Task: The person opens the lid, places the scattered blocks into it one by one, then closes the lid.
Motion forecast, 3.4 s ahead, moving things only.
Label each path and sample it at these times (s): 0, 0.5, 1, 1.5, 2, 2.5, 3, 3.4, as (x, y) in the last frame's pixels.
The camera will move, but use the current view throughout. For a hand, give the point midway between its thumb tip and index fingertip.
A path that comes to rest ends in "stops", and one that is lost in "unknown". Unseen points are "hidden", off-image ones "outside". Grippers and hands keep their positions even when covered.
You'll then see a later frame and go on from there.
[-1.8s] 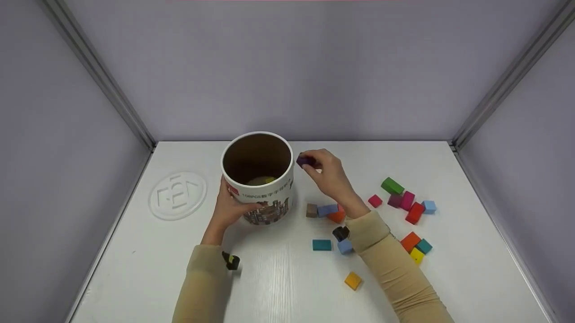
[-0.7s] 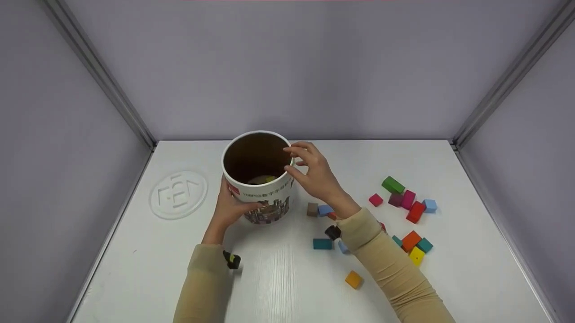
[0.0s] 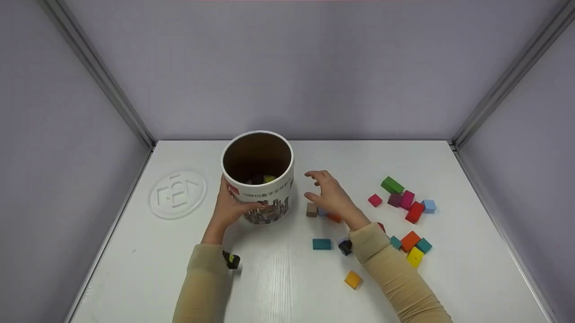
small plain wooden cube: (312, 210) (312, 210) (308, 210) (308, 211) (309, 202) (308, 182) (291, 160) (275, 154)
right hand: (304, 184) (304, 209) (304, 210) (304, 211) (304, 200) (306, 180) (293, 161) (277, 153)

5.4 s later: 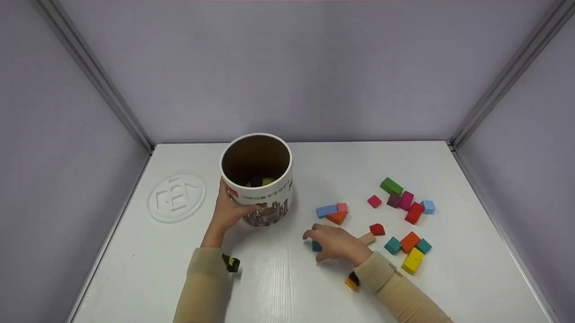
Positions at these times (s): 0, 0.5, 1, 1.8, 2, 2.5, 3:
flat teal rectangular block: (316, 246) (316, 247) (316, 246) (313, 217) (308, 205) (292, 171) (273, 158)
right hand: (308, 251) (312, 248) (312, 247) (306, 219) (303, 205) (288, 171) (281, 152)

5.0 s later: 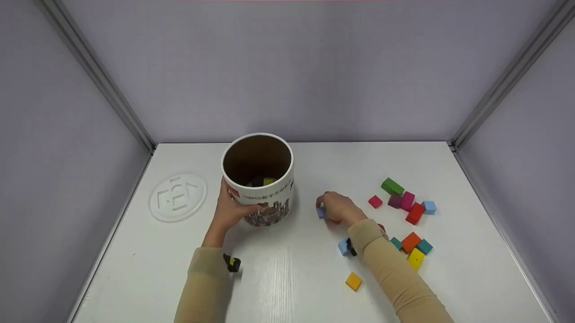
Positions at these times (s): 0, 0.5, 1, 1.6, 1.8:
long blue rectangular block: (321, 212) (321, 211) (319, 199) (321, 175) (315, 167)
right hand: (321, 212) (320, 212) (316, 197) (317, 173) (312, 166)

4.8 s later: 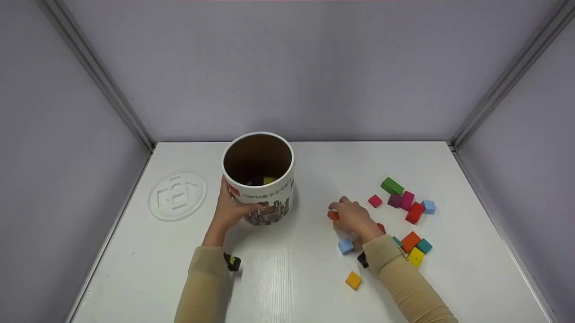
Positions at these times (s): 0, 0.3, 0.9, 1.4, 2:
red-orange block: (333, 215) (332, 216) (331, 215) (323, 194) (303, 155)
right hand: (329, 216) (330, 216) (329, 214) (320, 196) (301, 157)

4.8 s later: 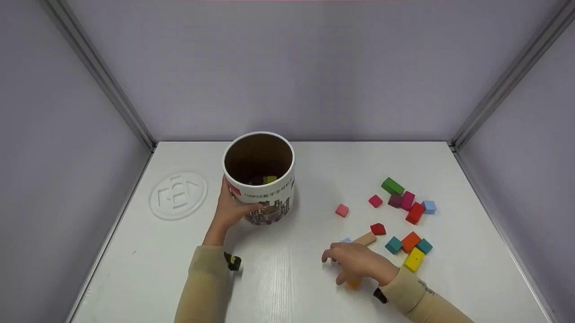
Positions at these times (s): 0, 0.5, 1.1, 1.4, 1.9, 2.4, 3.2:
yellow-orange square block: (354, 283) (349, 278) (344, 273) (340, 267) (334, 243) (321, 209) (294, 164)
right hand: (327, 274) (342, 282) (338, 275) (335, 270) (328, 246) (318, 212) (289, 165)

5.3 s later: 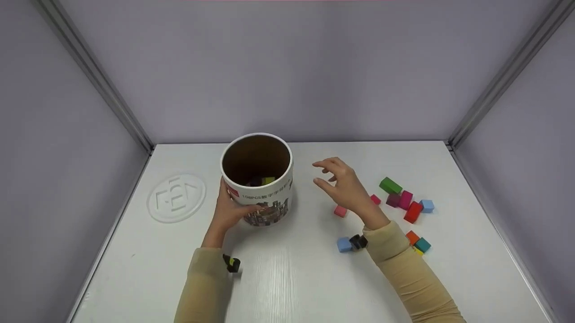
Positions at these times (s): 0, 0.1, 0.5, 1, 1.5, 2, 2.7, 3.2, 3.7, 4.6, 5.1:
small light pink cube: (341, 211) (341, 211) (341, 211) (341, 211) (339, 212) (338, 215) (339, 216) (331, 211) (325, 198) (295, 162) (271, 175)
left hand: (246, 187) (246, 187) (246, 188) (245, 188) (246, 188) (246, 188) (247, 187) (247, 187) (246, 187) (257, 192) (258, 194)
right hand: (312, 173) (316, 176) (334, 188) (339, 207) (334, 212) (334, 218) (334, 217) (326, 211) (320, 197) (292, 161) (283, 157)

